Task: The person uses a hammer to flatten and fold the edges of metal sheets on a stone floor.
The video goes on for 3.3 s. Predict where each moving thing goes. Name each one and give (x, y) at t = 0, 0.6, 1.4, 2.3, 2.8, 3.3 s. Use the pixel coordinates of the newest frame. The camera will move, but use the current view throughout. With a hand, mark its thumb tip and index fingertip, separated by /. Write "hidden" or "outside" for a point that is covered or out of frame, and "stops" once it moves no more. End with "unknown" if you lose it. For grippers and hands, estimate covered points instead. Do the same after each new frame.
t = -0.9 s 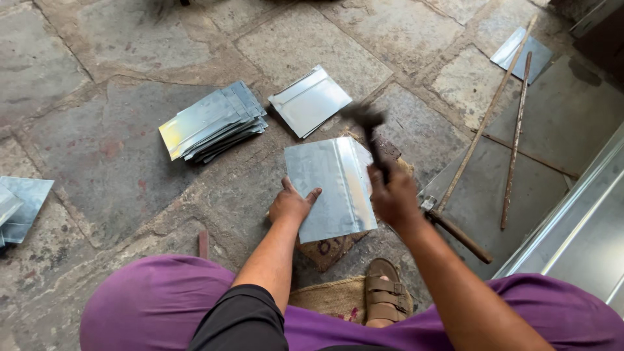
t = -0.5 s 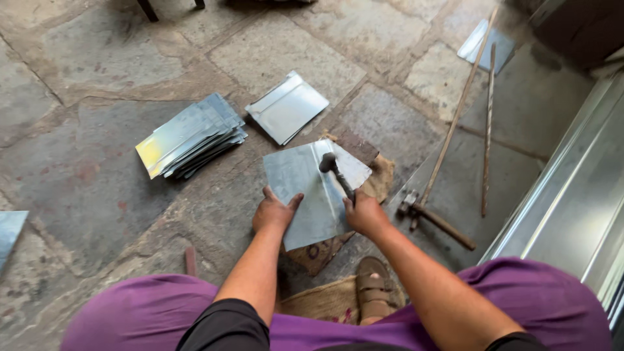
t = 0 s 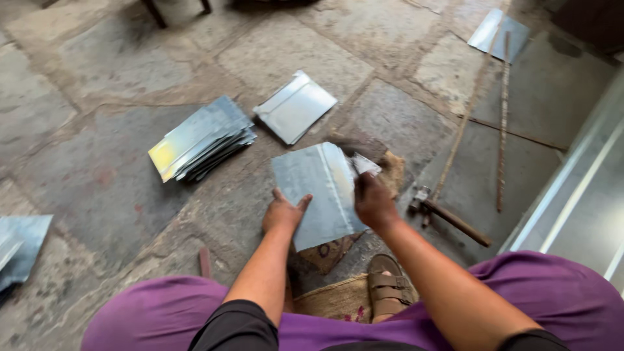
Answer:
dark-handled hammer: (355, 171) (352, 168) (338, 162) (363, 168) (353, 177) (350, 175)
galvanized metal sheet: (318, 195) (317, 197) (319, 201) (298, 191) (264, 154) (37, 137)
left hand: (313, 195)/(271, 187) (312, 197)/(272, 191) (311, 201)/(274, 196) (275, 177)/(273, 184) (220, 147)/(238, 149) outside
right hand: (355, 179)/(360, 178) (354, 178)/(358, 178) (344, 181)/(351, 182) (353, 171)/(356, 168) (344, 189)/(356, 160) (340, 179)/(353, 170)

